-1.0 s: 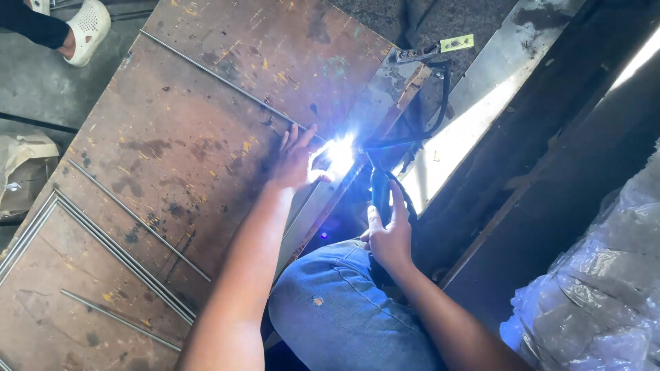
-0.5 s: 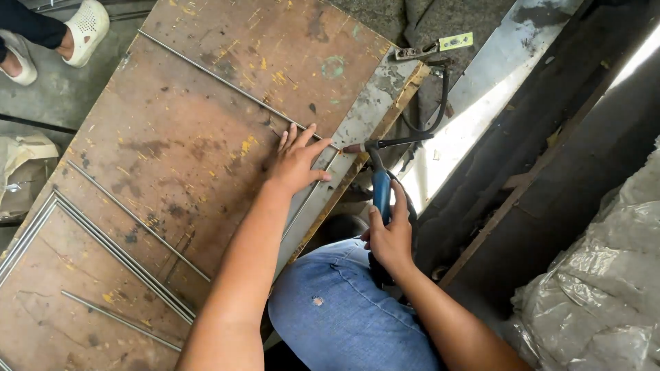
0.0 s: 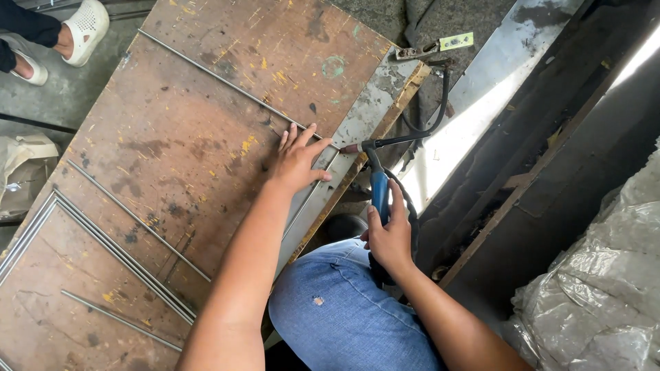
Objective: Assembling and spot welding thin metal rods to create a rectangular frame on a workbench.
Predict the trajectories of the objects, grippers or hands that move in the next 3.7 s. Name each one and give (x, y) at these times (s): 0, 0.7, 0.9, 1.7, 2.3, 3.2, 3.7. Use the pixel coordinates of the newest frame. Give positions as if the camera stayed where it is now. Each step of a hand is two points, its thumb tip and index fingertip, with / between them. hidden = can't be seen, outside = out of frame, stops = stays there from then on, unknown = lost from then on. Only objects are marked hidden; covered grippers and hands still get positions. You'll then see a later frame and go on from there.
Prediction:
blue-handled welding torch: (379, 188) (383, 188) (381, 189) (394, 167) (324, 71) (324, 82) (324, 82)
U-shaped metal rod frame: (239, 90) (239, 90) (239, 90) (239, 90) (239, 90) (197, 51) (205, 98)
left hand: (330, 178)/(332, 142) (330, 178)/(332, 142) (330, 179)/(331, 142) (297, 202)/(275, 168) (174, 313)/(158, 299) (93, 260)/(84, 251) (51, 312)/(52, 280)
right hand: (372, 210)/(393, 181) (374, 207)/(399, 180) (373, 207)/(397, 180) (393, 190)/(411, 166) (348, 70)/(347, 43) (212, 59)/(212, 56) (169, 99)/(128, 108)

